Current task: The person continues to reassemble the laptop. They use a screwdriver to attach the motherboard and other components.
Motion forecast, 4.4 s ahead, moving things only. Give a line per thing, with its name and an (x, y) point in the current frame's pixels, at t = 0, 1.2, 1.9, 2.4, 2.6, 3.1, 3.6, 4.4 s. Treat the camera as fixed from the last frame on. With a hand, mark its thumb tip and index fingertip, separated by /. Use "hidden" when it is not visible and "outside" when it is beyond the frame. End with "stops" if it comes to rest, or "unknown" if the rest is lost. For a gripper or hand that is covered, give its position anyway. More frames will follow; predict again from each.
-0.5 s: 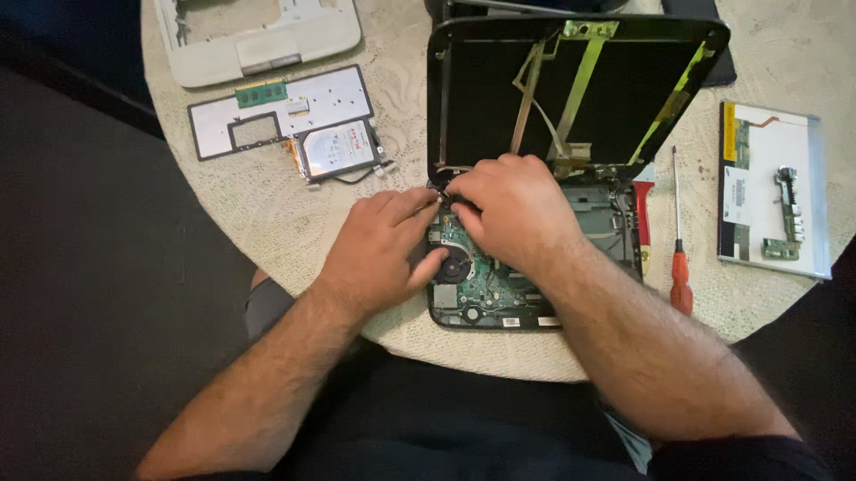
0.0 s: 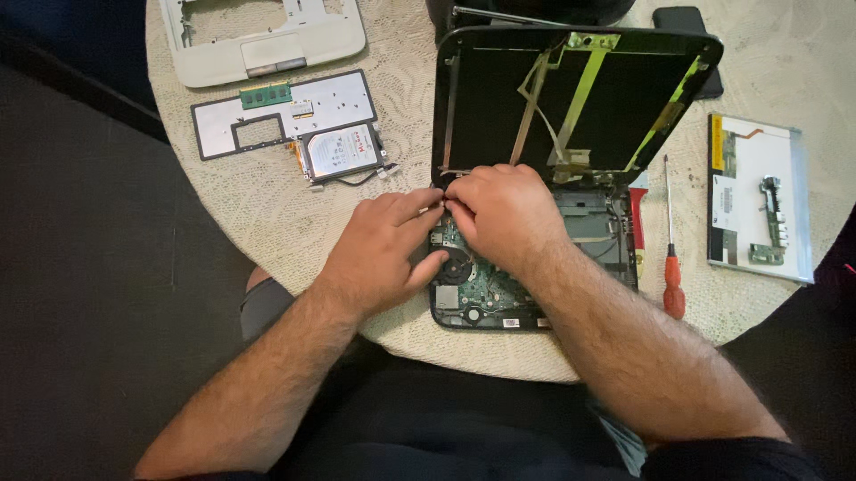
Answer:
left hand: (444, 253)/(441, 212) (444, 252)/(443, 207) (452, 269)/(445, 210) (451, 275)/(443, 208) (450, 272)/(441, 207) (448, 266)/(436, 218) (448, 266)/(435, 219) (448, 283)/(437, 221)
right hand: (448, 206)/(459, 201) (448, 205)/(446, 198) (455, 208)/(478, 216) (451, 214)/(473, 216) (454, 210)/(464, 209) (452, 206)/(456, 204) (452, 207)/(460, 209) (451, 208)/(454, 205)

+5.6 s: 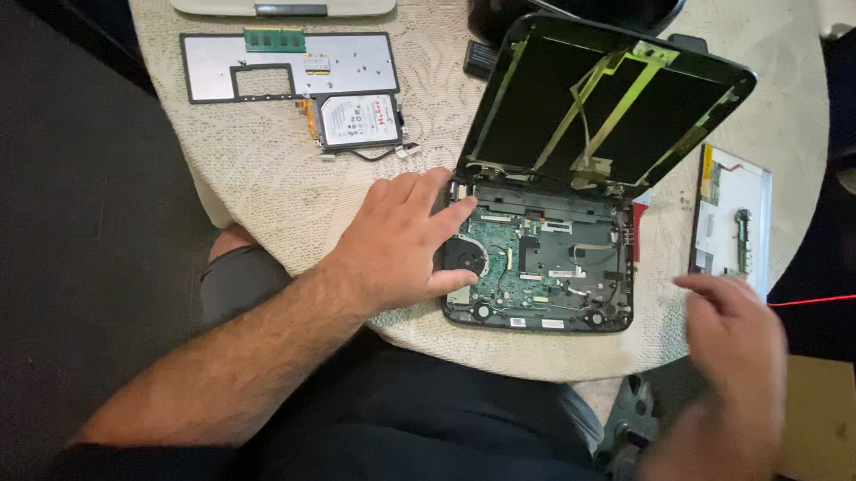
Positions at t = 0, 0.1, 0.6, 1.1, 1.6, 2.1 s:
red-handled screwdriver: (729, 287) (734, 290) (627, 274) (572, 257) (568, 250) (564, 260)
left hand: (473, 279)/(470, 198) (473, 280)/(470, 199) (477, 284)/(472, 199) (483, 286)/(469, 196) (485, 293)/(468, 195) (482, 283)/(466, 200)
right hand: (698, 299)/(677, 279) (725, 328)/(717, 288) (619, 284)/(602, 251) (552, 251)/(537, 250) (548, 246)/(533, 242) (547, 255)/(535, 255)

